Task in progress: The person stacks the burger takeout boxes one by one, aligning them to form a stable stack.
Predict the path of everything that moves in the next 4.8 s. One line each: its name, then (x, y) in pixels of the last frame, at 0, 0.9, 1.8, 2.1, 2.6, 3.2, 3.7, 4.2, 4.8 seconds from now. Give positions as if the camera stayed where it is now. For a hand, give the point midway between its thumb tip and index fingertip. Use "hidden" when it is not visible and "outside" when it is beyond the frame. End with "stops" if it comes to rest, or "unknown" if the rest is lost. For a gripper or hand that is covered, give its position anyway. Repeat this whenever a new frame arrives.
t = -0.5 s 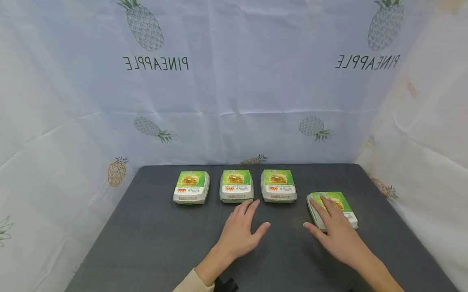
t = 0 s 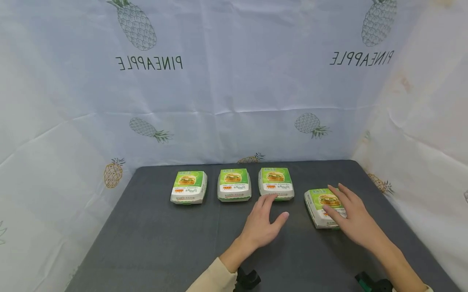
green and white burger box: (328, 208) (329, 208) (326, 211) (320, 213) (304, 217) (277, 220) (257, 221) (252, 228) (253, 228)
left hand: (284, 206) (313, 205) (318, 204) (312, 206) (294, 209) (265, 213) (244, 215) (240, 221) (243, 223)
right hand: (330, 198) (341, 197) (338, 202) (332, 204) (315, 207) (289, 211) (269, 214) (264, 221) (268, 219)

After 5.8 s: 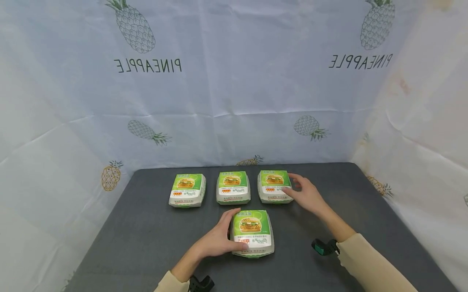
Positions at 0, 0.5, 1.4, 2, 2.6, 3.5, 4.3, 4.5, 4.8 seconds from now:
green and white burger box: (276, 187) (275, 186) (275, 186) (273, 187) (277, 192) (278, 193) (267, 205) (263, 207) (259, 209)
left hand: (244, 228) (244, 229) (244, 229) (244, 229) (245, 229) (245, 226) (251, 211) (249, 209) (242, 209)
right hand: (287, 182) (283, 181) (285, 184) (284, 183) (288, 186) (292, 188) (281, 203) (277, 206) (274, 209)

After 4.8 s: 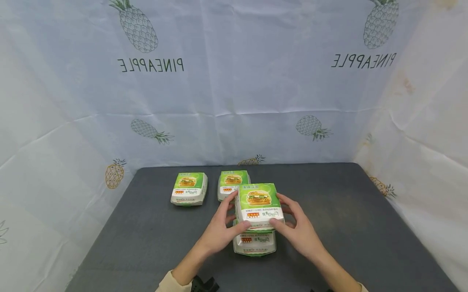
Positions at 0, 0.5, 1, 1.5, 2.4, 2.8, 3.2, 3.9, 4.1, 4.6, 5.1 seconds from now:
green and white burger box: (260, 208) (256, 212) (255, 217) stops
left hand: (243, 207) (238, 212) (238, 218) (239, 218) (236, 216) (227, 201) (225, 188) (230, 183) stops
right hand: (275, 208) (273, 213) (271, 218) stops

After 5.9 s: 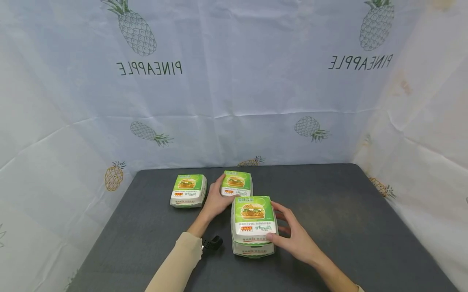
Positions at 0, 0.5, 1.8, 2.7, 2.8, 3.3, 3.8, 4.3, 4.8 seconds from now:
green and white burger box: (237, 186) (231, 178) (246, 181) (254, 193) (253, 195) (254, 200) stops
left hand: (231, 185) (222, 176) (235, 180) (239, 197) (239, 199) (239, 205) (239, 206) (220, 198) (195, 187)
right hand: (270, 220) (272, 219) (272, 192) (273, 194) (273, 196) (273, 201) stops

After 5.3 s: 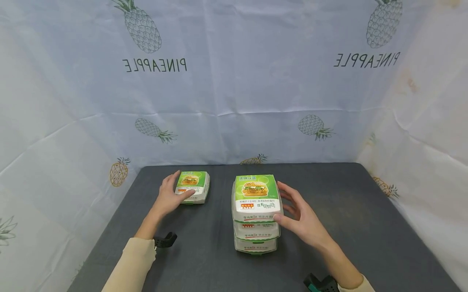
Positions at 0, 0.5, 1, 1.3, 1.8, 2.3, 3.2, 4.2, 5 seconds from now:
green and white burger box: (192, 187) (192, 186) (195, 185) (195, 181) (198, 171) (201, 159) (227, 157) (251, 167) (255, 179)
left hand: (184, 182) (185, 185) (188, 185) (188, 180) (190, 170) (193, 159) (222, 157) (235, 167) (239, 179)
right hand: (278, 201) (277, 201) (277, 201) (277, 201) (279, 197) (277, 183) (257, 163) (276, 166) (280, 179)

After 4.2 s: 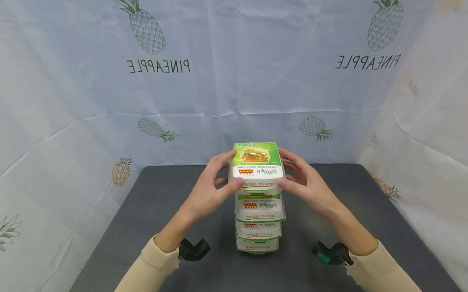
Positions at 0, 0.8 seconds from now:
green and white burger box: (257, 166) (261, 178)
left hand: (239, 167) (242, 179)
right hand: (279, 166) (283, 179)

